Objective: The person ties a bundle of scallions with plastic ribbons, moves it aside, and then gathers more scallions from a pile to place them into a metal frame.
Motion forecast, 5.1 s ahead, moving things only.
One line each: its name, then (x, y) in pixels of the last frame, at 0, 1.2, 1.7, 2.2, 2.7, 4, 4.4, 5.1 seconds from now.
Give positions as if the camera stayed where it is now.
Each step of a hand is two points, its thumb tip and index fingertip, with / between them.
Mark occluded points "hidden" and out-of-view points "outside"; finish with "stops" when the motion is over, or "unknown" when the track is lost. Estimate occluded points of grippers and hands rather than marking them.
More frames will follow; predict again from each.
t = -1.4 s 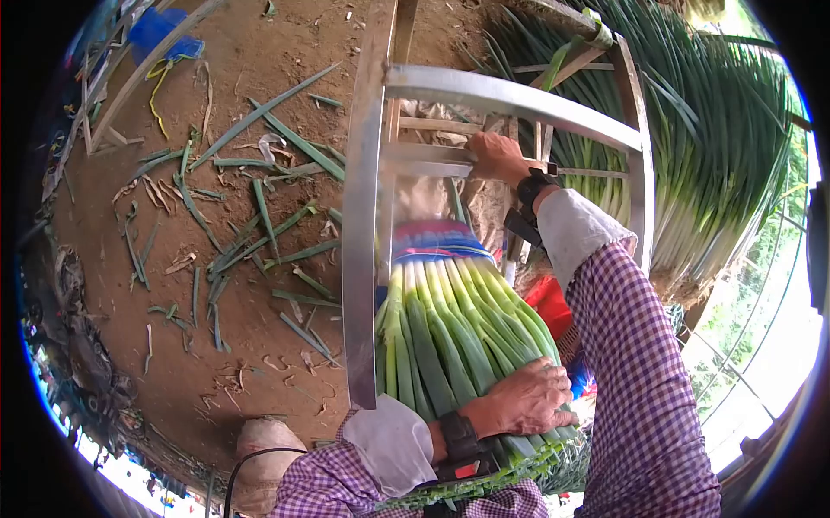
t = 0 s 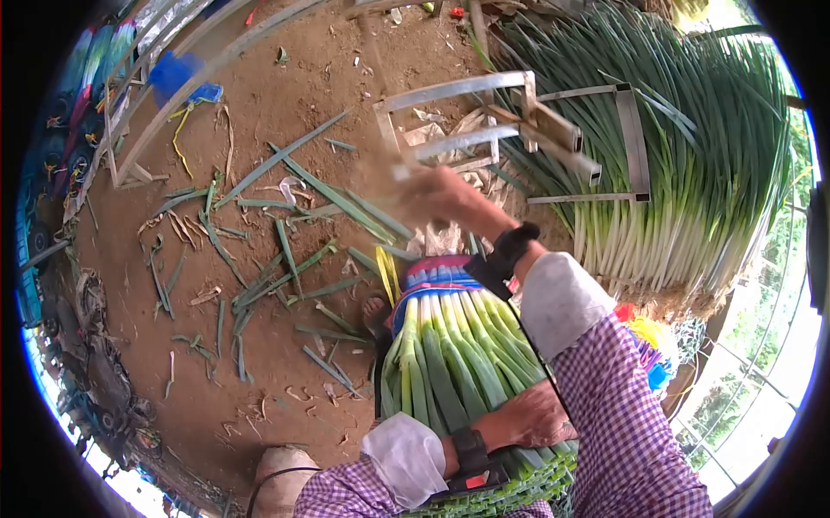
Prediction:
small metal frame stand: (469, 129) (427, 153) stops
bundle of trimmed scallions: (464, 369) (460, 377) (462, 382) (472, 393) (509, 376) (505, 381) (480, 384) (438, 378)
blue mesh bag with red drawstring: (438, 278) (442, 281) (449, 289) (473, 322) (491, 300) (517, 326) (481, 317) (427, 319)
left hand: (572, 432)/(554, 424) (572, 429)/(581, 412) (572, 433)/(572, 415) (586, 430)/(582, 413) (588, 430)/(588, 411) (573, 406)/(580, 392) (576, 403)/(577, 394) (553, 404)/(551, 391)
right hand: (409, 210)/(406, 208) (451, 287)/(450, 283) (446, 323)/(452, 321) (500, 389)/(499, 373) (539, 308)/(541, 305) (586, 427)/(587, 416) (539, 349)/(537, 338) (461, 392)/(464, 391)

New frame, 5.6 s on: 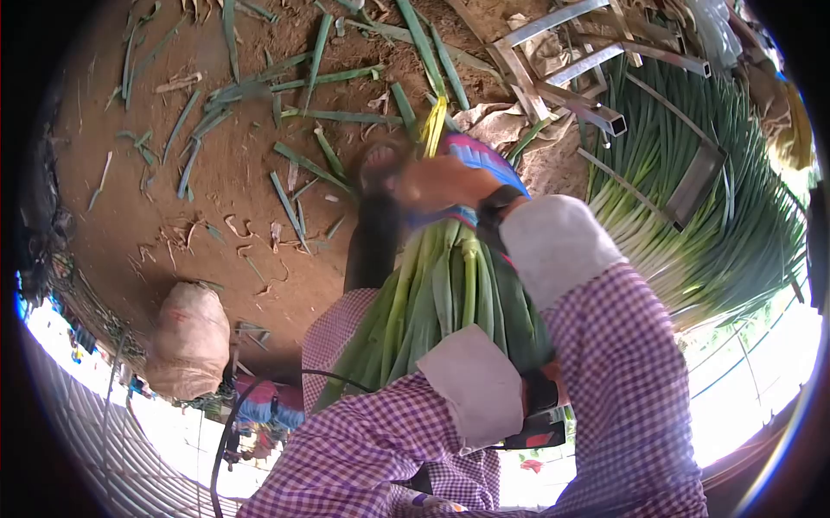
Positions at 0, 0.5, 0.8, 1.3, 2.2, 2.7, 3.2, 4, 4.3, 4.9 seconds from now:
bundle of trimmed scallions: (447, 285) (429, 288) (418, 295) (467, 328) (585, 347) (561, 381) (523, 351) (557, 376) (567, 383) (563, 391)
blue mesh bag with red drawstring: (477, 175) (456, 180) (451, 198) (475, 294) (604, 315) (606, 319) (568, 291) (590, 331) (598, 341) (614, 332)
left hand: (582, 382)/(577, 379) (532, 392)/(527, 386) (543, 388)/(538, 381) (586, 372)/(579, 363) (598, 347)/(587, 337) (593, 340)/(589, 338) (596, 333)/(592, 332) (584, 335)/(583, 333) (594, 329)/(590, 324) (610, 331)/(613, 321)
right hand: (414, 210)/(411, 193) (410, 233)/(409, 230) (390, 262)/(388, 256) (372, 444)/(371, 434) (415, 458)/(410, 445) (572, 328)/(571, 322) (510, 309)/(512, 299) (533, 408)/(528, 411) (538, 430)/(536, 431) (533, 425)/(531, 428)

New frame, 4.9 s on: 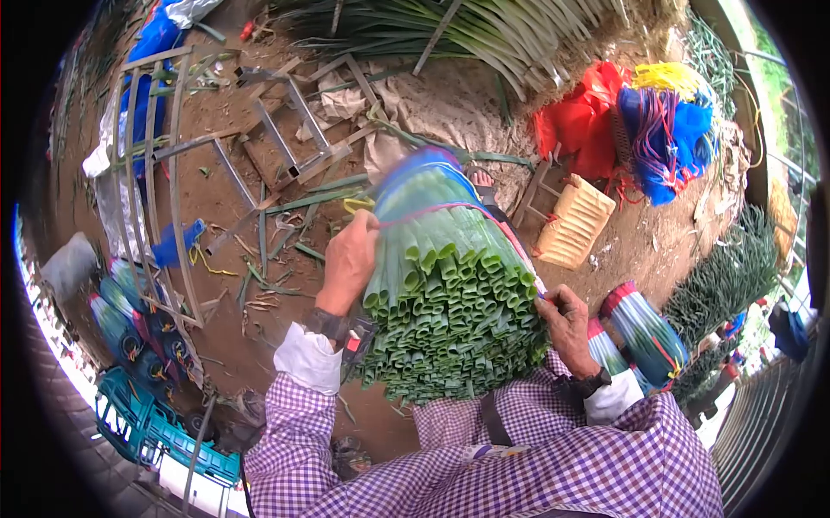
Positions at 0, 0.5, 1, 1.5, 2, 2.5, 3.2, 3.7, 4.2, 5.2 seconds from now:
bundle of trimmed scallions: (447, 278) (444, 290) (454, 290) (461, 289) (452, 281) (362, 237) (370, 198) (366, 191) (382, 209) (461, 293)
blue mesh bag with red drawstring: (428, 192) (425, 203) (430, 224) (442, 223) (427, 206) (440, 182) (457, 151) (458, 164) (478, 190) (480, 219)
left hand: (376, 232)/(372, 224) (371, 258)/(369, 267) (408, 332)/(398, 343) (412, 331)/(398, 340) (433, 319)/(412, 321) (289, 187)/(274, 199) (259, 140)/(248, 155) (259, 139)/(247, 153) (270, 152)/(256, 169) (394, 355)/(380, 363)
right hand: (539, 303)/(544, 306) (541, 300)/(546, 303) (546, 306)/(552, 311) (551, 320)/(557, 321) (524, 299)/(532, 293) (407, 139)/(409, 137) (475, 108)/(470, 86) (449, 224)/(451, 228) (452, 323)/(462, 335) (517, 385)/(518, 375)

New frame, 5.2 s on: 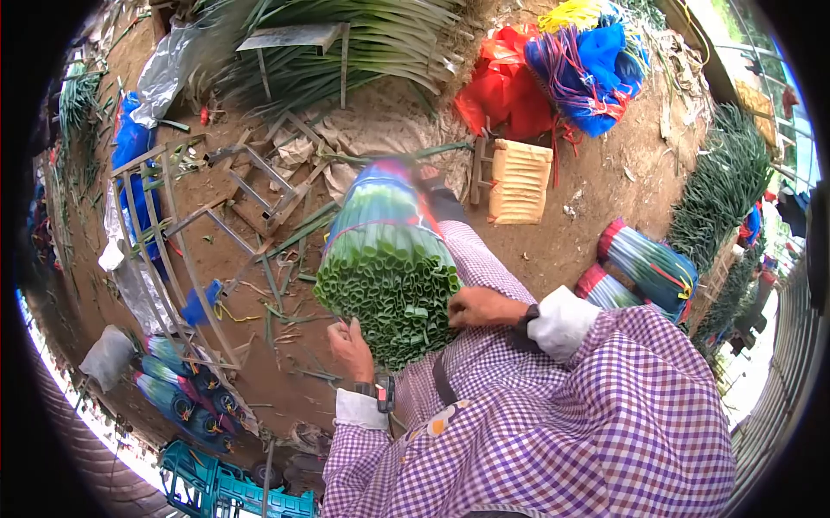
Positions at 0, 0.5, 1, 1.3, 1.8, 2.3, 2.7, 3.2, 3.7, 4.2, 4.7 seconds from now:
bundle of trimmed scallions: (386, 262) (389, 256) (384, 253) (382, 255) (339, 309) (328, 354) (348, 339) (354, 316) (335, 261) (347, 229) (343, 216)
blue mesh bag with red drawstring: (383, 205) (385, 201) (379, 198) (370, 195) (319, 259) (294, 324) (308, 312) (307, 288) (300, 279) (310, 250) (308, 243)
left hand: (354, 320)/(347, 329) (355, 315)/(346, 324) (350, 311)/(341, 320) (347, 310)/(337, 319) (310, 296)/(307, 300) (320, 352)/(300, 345) (345, 348)/(351, 334) (374, 329)/(376, 328) (337, 285)/(348, 270) (362, 250)/(359, 248) (366, 247)/(361, 240)
right hand: (453, 323)/(456, 316) (420, 197)/(428, 215) (419, 204)/(426, 208) (446, 172)/(442, 177) (434, 361)/(448, 367) (520, 430)/(524, 429) (522, 413)/(528, 413) (518, 377)/(529, 377) (514, 269)/(528, 271) (512, 263)/(525, 265) (508, 258)/(524, 260)

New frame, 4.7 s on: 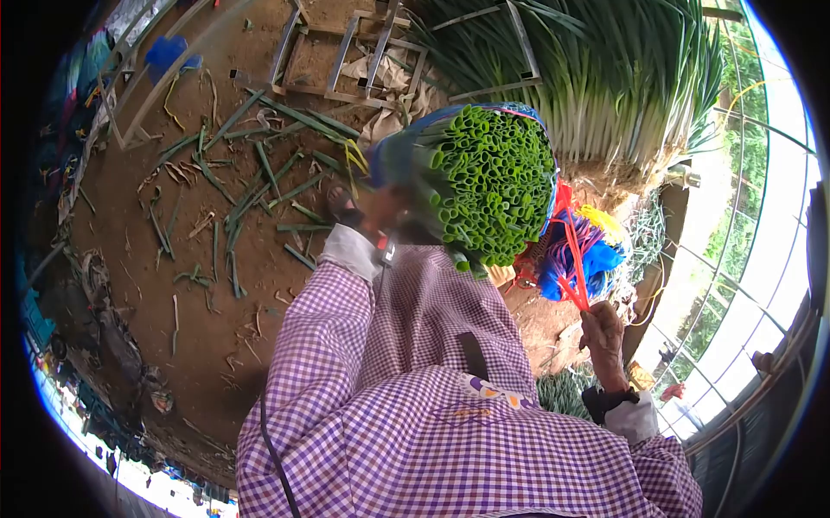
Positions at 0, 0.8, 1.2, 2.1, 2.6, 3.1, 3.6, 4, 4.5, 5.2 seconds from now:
bundle of trimmed scallions: (473, 179) (480, 169) (470, 213) (454, 258) (459, 243) (462, 257) (447, 278) (431, 277) (454, 289) (486, 288)
blue mesh bag with red drawstring: (415, 153) (420, 148) (459, 156) (468, 191) (475, 175) (487, 197) (444, 226) (408, 232) (426, 254) (464, 254)
left hand: (410, 203)/(412, 194) (427, 185)/(440, 181) (409, 250)/(406, 240) (396, 295)/(398, 283) (414, 283)/(419, 275) (405, 288)/(408, 286) (369, 293)/(369, 288) (366, 267)/(369, 258) (408, 291)/(402, 281) (447, 296)/(438, 301)
right hand: (586, 313)/(588, 321) (562, 284)/(565, 293) (570, 319)/(568, 325) (681, 337)/(678, 343) (662, 349)/(658, 355) (644, 356)/(641, 362) (682, 350)/(680, 355) (674, 349)/(671, 357) (637, 370)/(633, 375) (636, 393)/(636, 397)

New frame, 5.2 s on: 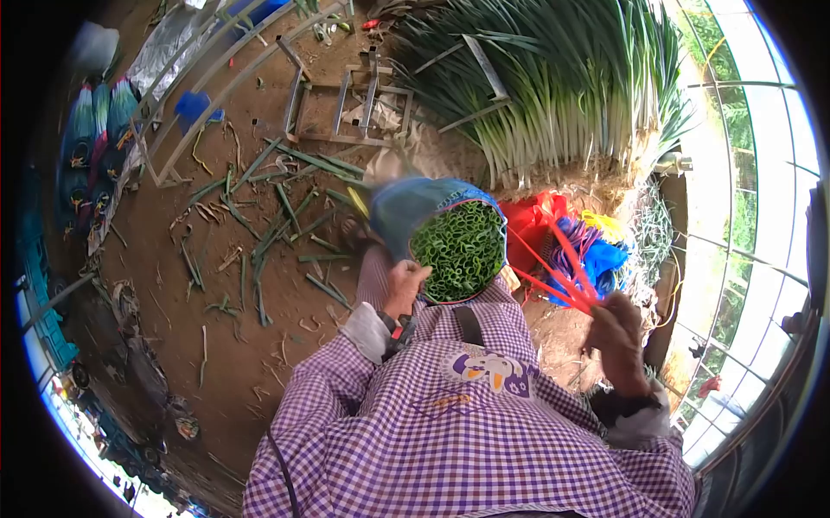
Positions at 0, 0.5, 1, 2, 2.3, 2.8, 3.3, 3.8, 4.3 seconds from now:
bundle of trimmed scallions: (444, 240) (460, 235) (471, 239) (636, 325) (496, 300) (418, 274) (405, 373) (404, 267) (387, 276)
blue mesh bag with red drawstring: (421, 214) (452, 202) (465, 208) (638, 320) (497, 295) (419, 268) (405, 371) (404, 261) (386, 273)
left hand: (428, 267)/(422, 273) (412, 242)/(404, 234) (430, 246)/(426, 232) (558, 318)/(541, 336) (383, 269)/(405, 298) (338, 254)/(360, 282) (345, 469)/(378, 477) (245, 252)/(278, 294) (195, 299)/(218, 332)
right hand: (597, 308)/(600, 314) (655, 309)/(657, 320) (653, 309)/(650, 319) (776, 307)/(763, 306) (579, 166)/(559, 149) (403, 305)/(409, 297) (405, 398)/(428, 390) (383, 302)/(388, 293) (401, 319)/(414, 324)

